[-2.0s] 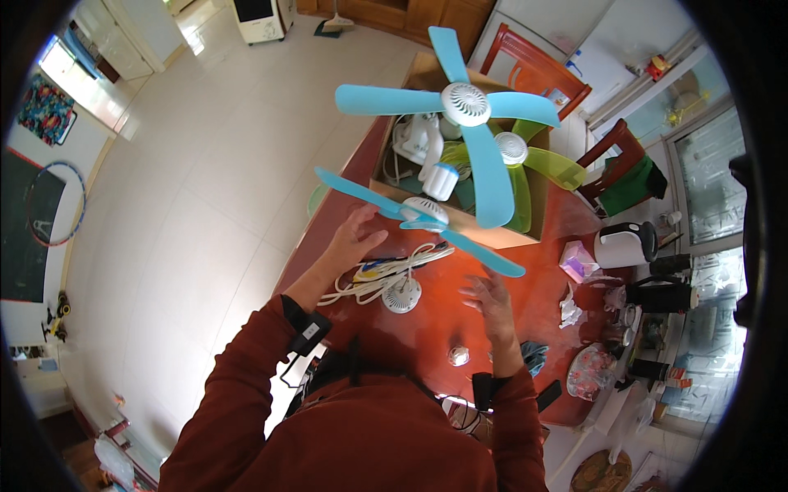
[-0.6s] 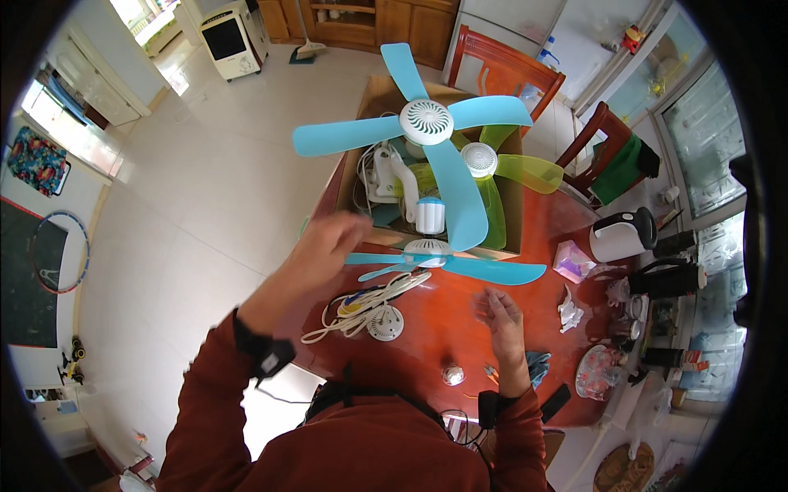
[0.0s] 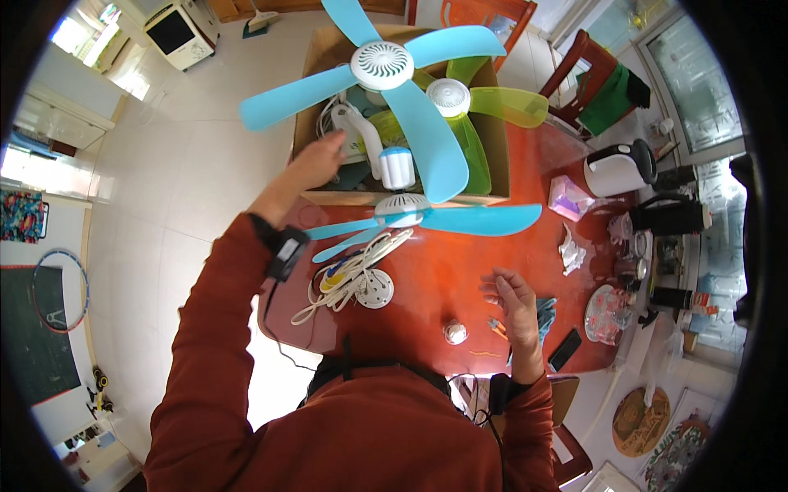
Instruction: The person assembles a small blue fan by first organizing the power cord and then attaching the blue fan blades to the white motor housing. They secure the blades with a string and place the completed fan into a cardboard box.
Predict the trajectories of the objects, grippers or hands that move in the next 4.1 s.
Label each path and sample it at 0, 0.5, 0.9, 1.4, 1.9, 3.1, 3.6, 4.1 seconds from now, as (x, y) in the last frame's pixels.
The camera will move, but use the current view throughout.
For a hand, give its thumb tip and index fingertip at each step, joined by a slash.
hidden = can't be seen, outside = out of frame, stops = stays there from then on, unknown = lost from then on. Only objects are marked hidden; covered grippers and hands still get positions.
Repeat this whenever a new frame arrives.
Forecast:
white fan motor with coiled cord: (364, 280) (364, 280) (368, 275) (302, 331) (186, 254) (152, 71) outside (321, 65)
left hand: (340, 155)/(344, 137) (351, 304)/(333, 266) (372, 274)/(354, 263) (277, 326)/(271, 313) (141, 244)/(150, 231) (123, 36)/(135, 34) outside outside/(335, 17)
right hand: (501, 281)/(494, 271) (486, 337)/(493, 323) (471, 341)/(477, 329) (438, 328)/(443, 317) (401, 332)/(407, 321) (285, 314)/(301, 303) (243, 272)/(260, 267) (269, 147)/(312, 136)

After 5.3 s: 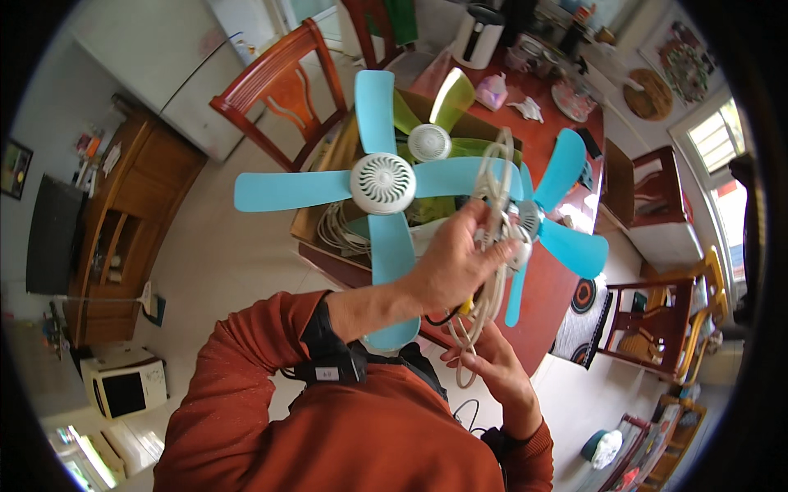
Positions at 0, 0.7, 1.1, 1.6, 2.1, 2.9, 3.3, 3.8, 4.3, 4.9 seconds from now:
white fan motor with coiled cord: (499, 240) (175, 224) (170, 254) (148, 273) (179, 247) (347, 209) (346, 178) (360, 199) (371, 206) (362, 208)
four-blade light blue fan: (383, 183) (383, 183) (389, 180) (396, 168) (421, 135) (422, 128) (420, 130) (425, 134) (422, 136) (413, 158)
left hand: (514, 241)/(511, 222) (121, 227)/(128, 193) (121, 255)/(132, 225) (93, 286)/(106, 258) (122, 260)/(133, 240) (349, 179)/(348, 173) (306, 133)/(318, 137) (326, 153)/(337, 162) (380, 179)/(365, 178) (369, 264)/(347, 199)
right hand: (464, 353)/(461, 312) (385, 234)/(414, 174) (380, 219)/(403, 146) (389, 204)/(405, 132) (409, 167)/(438, 102) (407, 158)/(441, 96) (407, 159)/(440, 100) (411, 164)/(443, 104) (409, 170)/(442, 108) (404, 193)/(425, 124)

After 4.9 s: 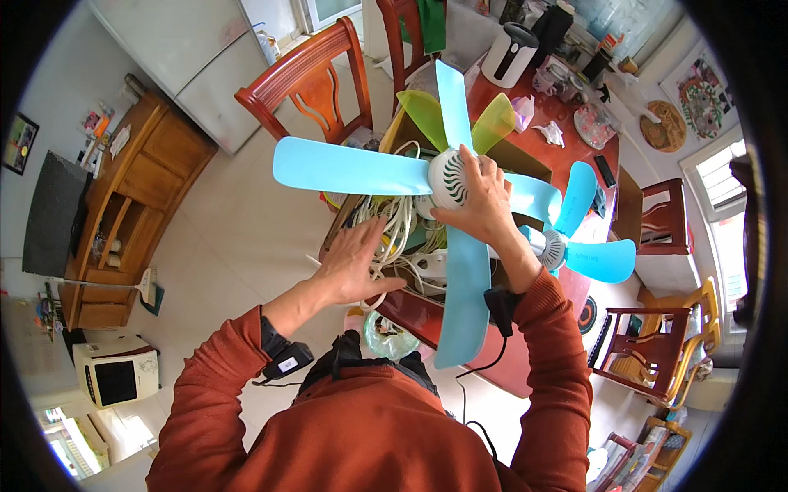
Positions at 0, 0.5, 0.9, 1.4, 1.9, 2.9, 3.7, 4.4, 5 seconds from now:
white fan motor with coiled cord: (396, 224) (405, 218) (409, 220) (401, 235) (394, 224) (396, 234) (387, 246) (377, 177) (377, 177)
four-blade light blue fan: (453, 180) (463, 174) (461, 175) (461, 175) (464, 164) (464, 178) (429, 207) (426, 205) (415, 197)
left hand: (400, 281)/(381, 212) (393, 251)/(410, 218) (413, 243)/(408, 223) (422, 192)/(410, 170) (386, 211)/(376, 188) (398, 221)/(376, 184) (377, 263)/(370, 227) (405, 230)/(420, 194) (428, 242)/(440, 204)
right hand: (440, 212)/(467, 146) (449, 208)/(478, 144) (448, 208)/(477, 144) (447, 210)/(478, 145) (447, 196)/(481, 137) (454, 212)/(471, 148) (416, 237)/(433, 174) (441, 252)/(471, 200) (545, 259)/(550, 255)

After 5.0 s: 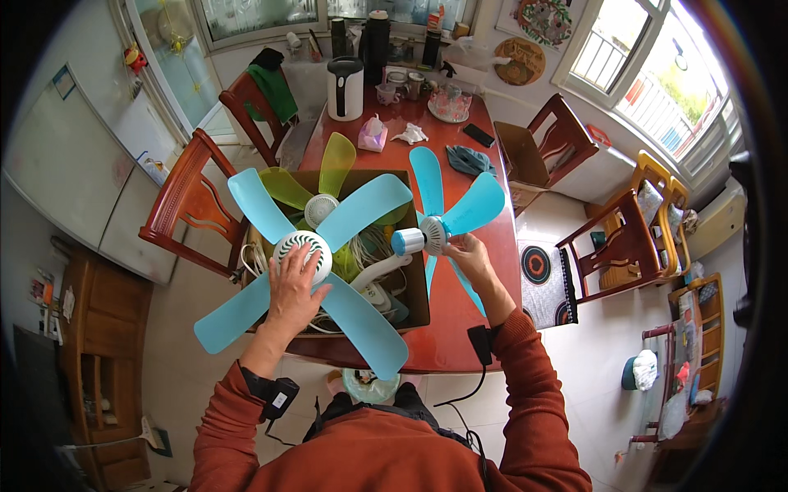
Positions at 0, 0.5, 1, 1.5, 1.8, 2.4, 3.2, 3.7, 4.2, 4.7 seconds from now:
four-blade light blue fan: (302, 257) (298, 257) (301, 257) (294, 256) (281, 259) stops
five-blade blue fan with white clamp arm: (432, 235) (431, 234) (420, 241) (375, 235) (359, 242) (357, 245) (378, 222) (405, 231) (408, 234) (401, 228)
left hand: (325, 289)/(317, 254) (331, 294)/(325, 264) (333, 297)/(329, 270) (337, 288)/(326, 259) (350, 270)/(343, 242) (337, 270)/(334, 250) (358, 249)/(361, 221) (381, 254)/(384, 228) (380, 255)/(384, 227) (372, 249)/(379, 220)
right hand: (440, 247)/(449, 240) (432, 253)/(430, 243) (418, 255)/(422, 238) (371, 262)/(389, 219) (352, 273)/(370, 226) (400, 290)/(413, 266) (399, 310)/(412, 285) (415, 304)/(420, 288) (413, 303)/(426, 279) (411, 309)/(412, 298)

